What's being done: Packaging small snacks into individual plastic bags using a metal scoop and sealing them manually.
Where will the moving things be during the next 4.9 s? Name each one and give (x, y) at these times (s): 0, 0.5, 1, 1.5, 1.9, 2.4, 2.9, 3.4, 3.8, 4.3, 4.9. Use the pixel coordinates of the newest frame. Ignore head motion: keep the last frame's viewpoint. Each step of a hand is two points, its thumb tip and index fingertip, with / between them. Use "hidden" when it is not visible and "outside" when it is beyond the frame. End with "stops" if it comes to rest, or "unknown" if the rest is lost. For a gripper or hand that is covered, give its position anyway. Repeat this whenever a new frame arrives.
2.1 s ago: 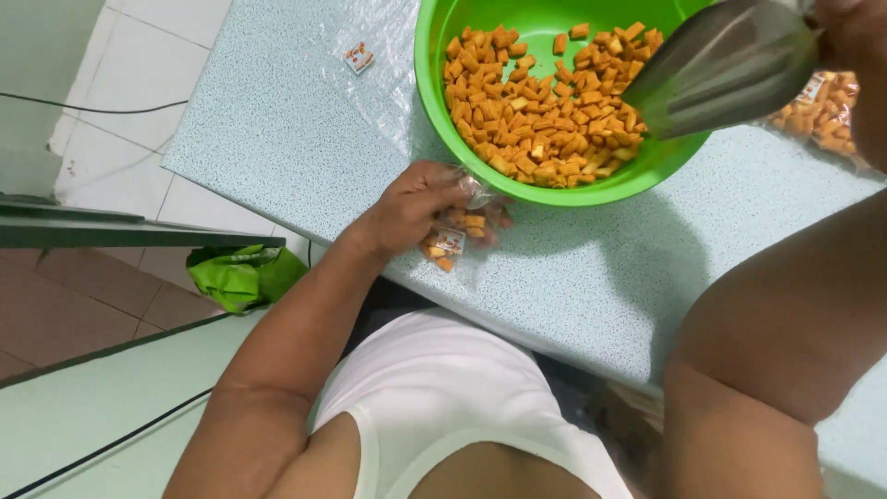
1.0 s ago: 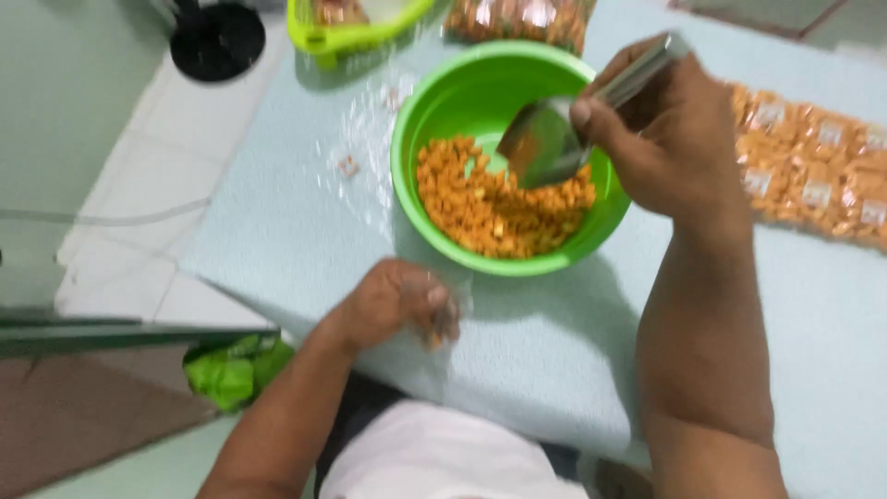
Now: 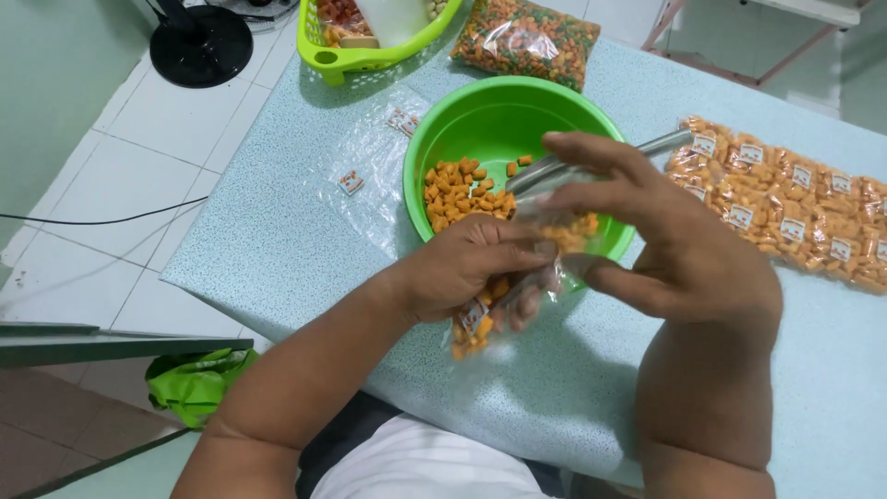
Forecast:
small clear plastic bag of orange snacks: (499, 294) (513, 373) (542, 331) (520, 325) stops
left hand: (548, 253)/(551, 287) (569, 343)/(574, 374) (525, 367)/(552, 324) (524, 377)/(547, 327) (518, 353)/(538, 344) (530, 349)/(545, 338) (531, 351)/(544, 338) (519, 364)/(541, 330) (512, 369)/(535, 330) (516, 356)/(529, 329) (508, 361)/(525, 325)
right hand: (581, 261)/(552, 208) (604, 363)/(581, 364) (530, 283)/(544, 262) (524, 281)/(543, 268) (524, 270)/(537, 256) (523, 267)/(535, 251) (524, 264)/(536, 251) (527, 253)/(541, 244) (528, 250)/(540, 238) (528, 248)/(539, 236) (533, 239)/(544, 229)

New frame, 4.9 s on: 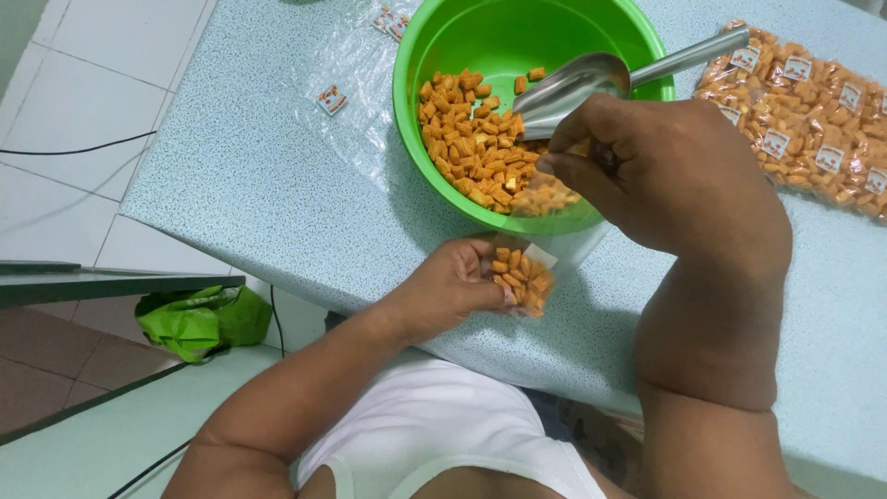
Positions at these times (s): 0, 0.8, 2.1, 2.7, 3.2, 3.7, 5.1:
small clear plastic bag of orange snacks: (531, 259) (531, 257) (527, 259) (527, 259) (532, 285) (504, 268) (498, 244)
left hand: (516, 299)/(534, 261) (526, 311)/(536, 267) (531, 265)/(540, 263) (506, 290)/(535, 263) (519, 318)/(550, 290) (510, 282)/(527, 271) (507, 268)/(496, 279)
right hand: (554, 161)/(566, 149) (554, 162)/(565, 150) (550, 164)/(563, 151) (551, 166)/(565, 153) (532, 213)/(545, 195) (587, 147)/(574, 130) (530, 219)/(521, 246)

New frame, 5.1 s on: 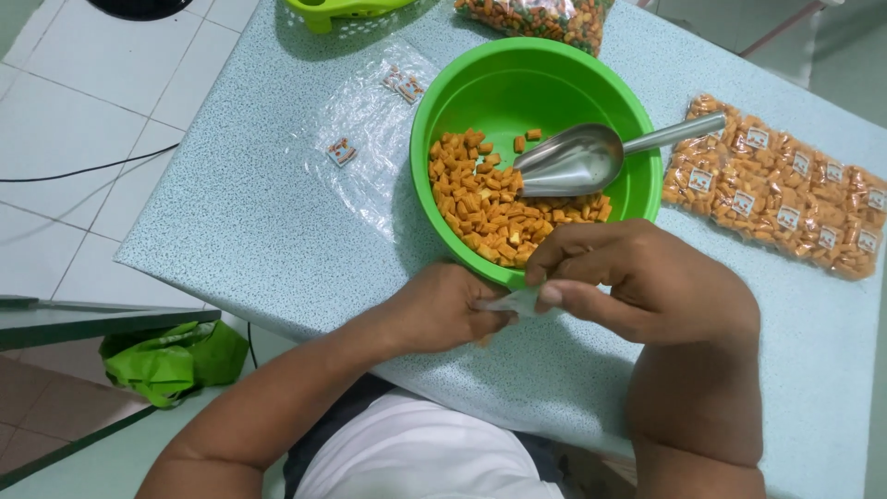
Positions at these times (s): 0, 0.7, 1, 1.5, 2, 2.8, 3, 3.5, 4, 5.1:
metal scoop: (588, 157) (588, 157) (588, 157) (565, 133) (554, 143) (600, 153) (603, 163) (576, 179) (549, 183) (618, 193)
right hand: (552, 293)/(537, 311) (572, 265)/(555, 238) (709, 94)/(743, 83) (596, 79)/(595, 95) (590, 90)/(592, 111) (655, 96)/(643, 108) (658, 108)/(641, 116) (622, 123)/(608, 135) (583, 126)/(576, 127) (677, 114)/(657, 107)

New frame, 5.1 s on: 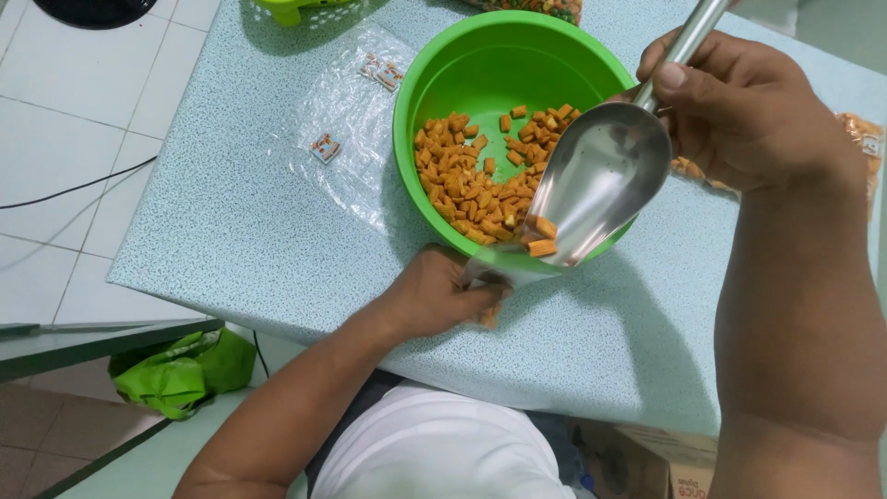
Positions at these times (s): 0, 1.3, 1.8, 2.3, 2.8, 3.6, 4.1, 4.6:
metal scoop: (610, 164) (540, 145) (537, 138) (559, 134) (615, 132) (626, 140) (652, 158) (616, 173)
left hand: (506, 291)/(497, 308) (506, 303)/(502, 302) (506, 302)/(496, 307) (506, 301)/(495, 309) (506, 301)/(500, 299) (506, 302)/(497, 303) (506, 300)/(498, 304) (507, 304)/(510, 284)
right hand: (665, 75)/(643, 71) (579, 80)/(577, 77) (570, 73)/(570, 80) (600, 67)/(604, 76) (667, 60)/(656, 59) (679, 67)/(669, 62) (718, 68)/(696, 54) (683, 96)/(670, 67)

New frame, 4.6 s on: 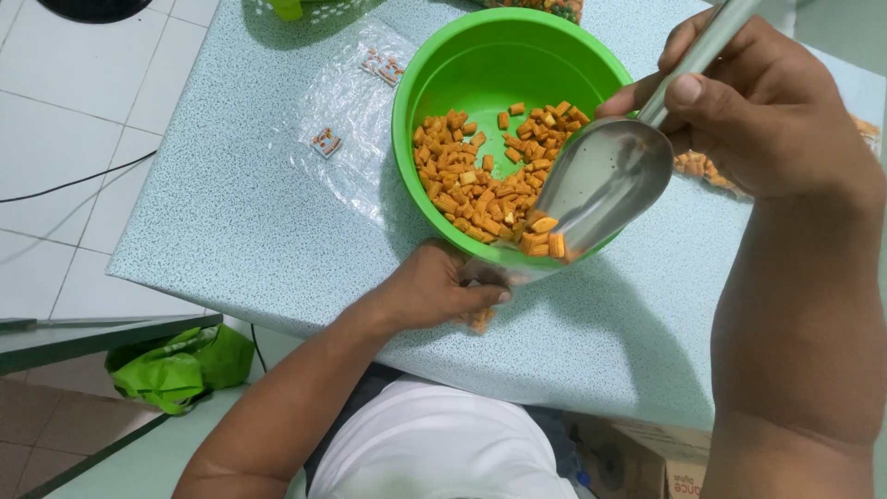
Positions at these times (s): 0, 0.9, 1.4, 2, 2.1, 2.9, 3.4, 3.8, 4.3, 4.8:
metal scoop: (615, 169) (554, 150) (555, 142) stops
small clear plastic bag of orange snacks: (492, 283) (490, 289) (490, 287) (496, 283) (494, 280) (503, 278) (508, 270) (507, 271) (503, 273) (513, 276)
left hand: (506, 300)/(509, 281) (499, 301)/(513, 272) (505, 307)/(510, 292) (503, 310)/(512, 301) (504, 308)/(513, 301) (507, 319)/(508, 305) (511, 314)/(515, 291) (508, 312)/(516, 287) (511, 307)/(517, 282) (508, 318)/(508, 310)
right hand: (682, 93)/(669, 64) (643, 118)/(685, 103) (520, 301)/(527, 241) (545, 253)/(552, 208) (565, 251)/(584, 208) (550, 251)/(558, 232) (576, 235)/(576, 221) (569, 248)/(575, 216) (549, 277)/(547, 250) (570, 281)/(565, 214)

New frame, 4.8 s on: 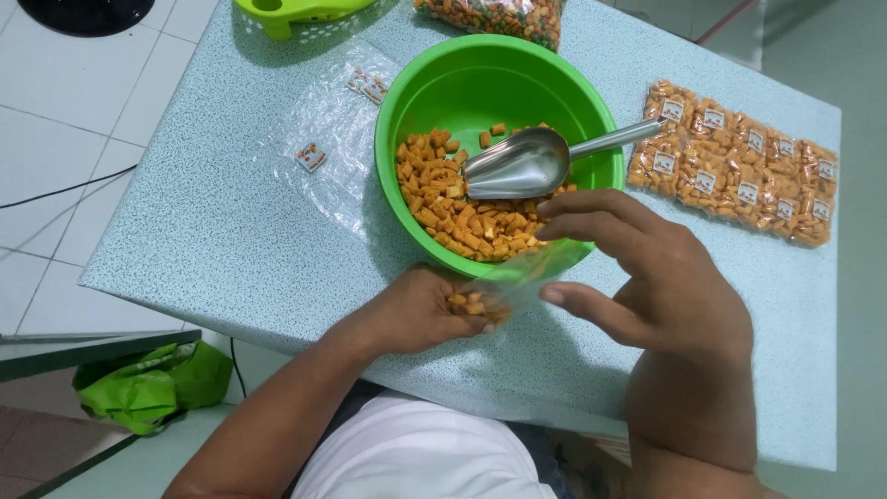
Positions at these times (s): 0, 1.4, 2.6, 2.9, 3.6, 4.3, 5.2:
metal scoop: (534, 162) (534, 162) (534, 162) (534, 162) (505, 139) (555, 126) (653, 160)
left hand: (488, 334)/(489, 326) (494, 328)/(494, 311) (494, 331)/(495, 320) (489, 331)/(495, 311) (484, 329)/(494, 308) (485, 328)/(493, 313) (484, 327)/(495, 302)
right hand: (546, 296)/(541, 231) (561, 319)/(556, 311) (551, 335)/(528, 246) (647, 122)/(688, 95) (531, 93)/(532, 110) (591, 78)/(582, 102) (734, 88)/(705, 80)

